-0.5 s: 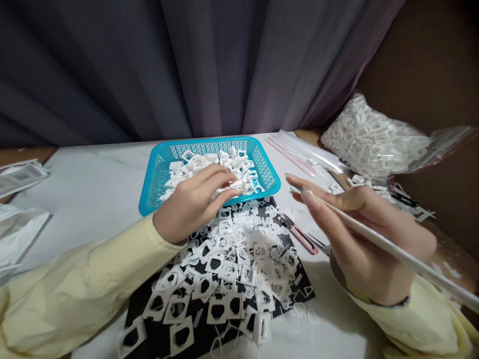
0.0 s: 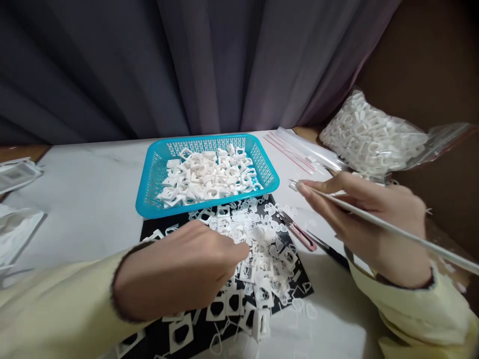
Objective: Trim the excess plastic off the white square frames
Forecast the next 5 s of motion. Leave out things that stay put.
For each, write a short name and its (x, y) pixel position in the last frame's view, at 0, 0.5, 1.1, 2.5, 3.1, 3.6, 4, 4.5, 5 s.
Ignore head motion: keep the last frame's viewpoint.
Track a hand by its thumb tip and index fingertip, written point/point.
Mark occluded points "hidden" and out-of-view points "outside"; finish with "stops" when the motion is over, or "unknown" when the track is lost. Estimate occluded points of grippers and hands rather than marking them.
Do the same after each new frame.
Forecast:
white-handled craft knife: (382, 223) (326, 246) (330, 235) (318, 263) (316, 277) (323, 248) (315, 241) (318, 268) (323, 253)
white square plastic frame: hidden hidden (273, 253) (263, 237) (256, 233) (259, 230) (253, 209) hidden hidden
right hand: (306, 194)/(316, 206) (297, 253)/(306, 265) (285, 249)/(292, 254) (274, 249)/(268, 250) (278, 249)/(271, 250) (276, 247)/(285, 255) (278, 250)/(283, 253) (280, 282)/(289, 295) (286, 246)/(287, 256)

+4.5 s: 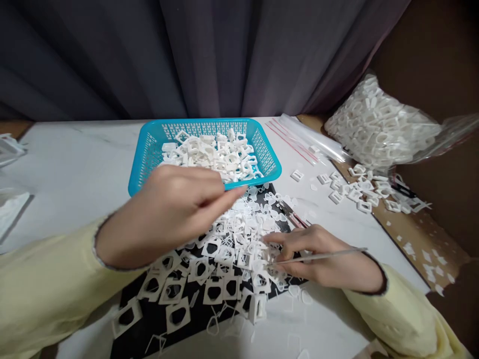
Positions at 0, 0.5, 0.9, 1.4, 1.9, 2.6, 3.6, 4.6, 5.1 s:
white-handled craft knife: (318, 257) (325, 243) (306, 223) (316, 235) (322, 252) (323, 262) (295, 299) (341, 285) (295, 303)
white square plastic frame: hidden (265, 224) (262, 219) (262, 213) (263, 215) (259, 222) (255, 222) (259, 228) (254, 229)
left hand: (243, 201)/(206, 220) (264, 236)/(263, 221) (258, 229)/(261, 223) (261, 220)/(258, 220) (276, 229)/(265, 223) (273, 218)/(267, 239) (268, 210)/(272, 227) (270, 212)/(270, 247) (269, 209)/(275, 228)
right hand: (278, 270)/(287, 283) (286, 235)/(287, 245) (273, 224)/(281, 234) (275, 226)/(274, 230) (279, 233)/(279, 243) (274, 239)/(280, 252) (273, 249)/(267, 254) (285, 244)/(293, 265) (280, 251)/(267, 253)

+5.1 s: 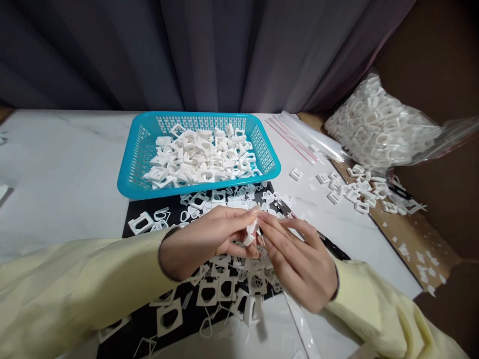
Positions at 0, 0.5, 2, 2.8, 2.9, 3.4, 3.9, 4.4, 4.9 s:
white-handled craft knife: (293, 309) (336, 249) (297, 302) (350, 287) (350, 290) (338, 292) (324, 294) (309, 297) (294, 299)
left hand: (268, 209)/(273, 228) (269, 213)/(270, 237) (267, 214)/(271, 230) (268, 211)/(266, 245) (267, 212)/(266, 245) (268, 214)/(256, 248) (269, 211)/(264, 247) (269, 211)/(264, 244) (264, 211)/(260, 243)
right hand: (278, 253)/(264, 255) (283, 218)/(285, 228) (280, 247)/(267, 250) (288, 243)/(295, 258) (286, 244)/(292, 260) (285, 244)/(282, 257) (285, 246)/(276, 246) (286, 250)/(268, 252) (277, 252)/(263, 246)

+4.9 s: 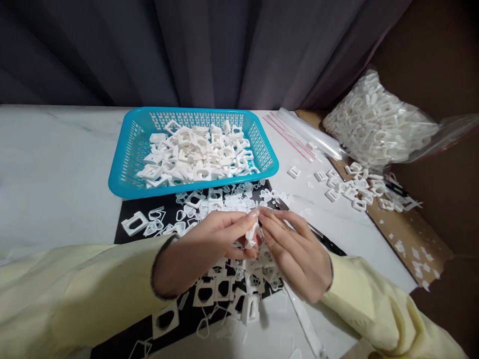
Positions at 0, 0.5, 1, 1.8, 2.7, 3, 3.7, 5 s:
white-handled craft knife: (293, 299) (333, 290) (306, 292) (341, 280) (324, 287) (341, 258) (401, 237) hidden
white square plastic frame: (253, 229) (254, 227) (252, 227) (253, 221) (254, 218) (260, 227) (261, 196) (263, 231)
left hand: (262, 210)/(258, 242) (265, 209)/(262, 240) (264, 213)/(265, 236) (262, 208)/(264, 232) (260, 201)/(262, 227) (274, 234)/(266, 242) (256, 200)/(259, 199) (259, 227)/(252, 229)
right hand: (275, 251)/(261, 245) (283, 251)/(278, 254) (278, 249)/(264, 244) (288, 233)/(284, 242) (282, 231)/(278, 245) (279, 239)/(289, 249) (294, 214)/(309, 232) (313, 253)/(324, 255)

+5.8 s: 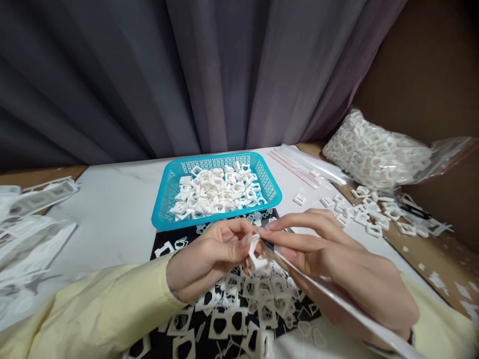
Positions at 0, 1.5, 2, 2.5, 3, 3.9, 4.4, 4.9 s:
white-handled craft knife: (341, 302) (361, 273) (356, 289) (341, 292) (324, 294) (350, 288) (356, 267) (351, 290)
white square plastic frame: (259, 253) (261, 245) (258, 249) (260, 249) (257, 247) (253, 244) (254, 241) (261, 234)
left hand: (259, 243)/(260, 245) (262, 234)/(263, 250) (259, 234)/(258, 248) (261, 240)/(255, 248) (261, 238)/(252, 248) (254, 231)/(251, 247) (254, 226)/(257, 237) (256, 223)/(266, 229)
right hand: (286, 260)/(279, 280) (289, 229)/(290, 237) (285, 260)/(289, 272) (286, 255)/(282, 272) (276, 255)/(263, 256) (281, 257)/(275, 266) (283, 248)/(283, 258) (289, 253)/(288, 268)

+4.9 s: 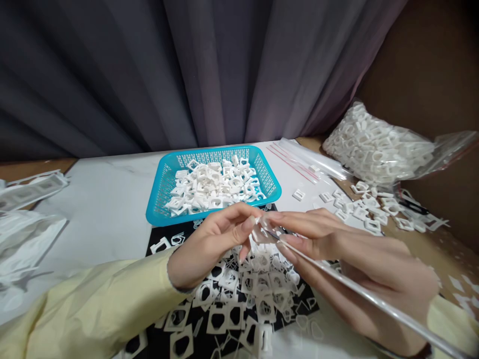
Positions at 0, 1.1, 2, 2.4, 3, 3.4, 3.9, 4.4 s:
white-handled craft knife: (363, 292) hidden (331, 338) hidden (364, 294) (399, 262) (361, 240) (302, 257)
white square plastic frame: (263, 230) (212, 173) hidden hidden hidden hidden hidden hidden
white square plastic frame: hidden hidden hidden (245, 337) (215, 212) (235, 201) (223, 199) (226, 191)
left hand: (257, 220)/(267, 225) (217, 177)/(216, 171) outside unknown

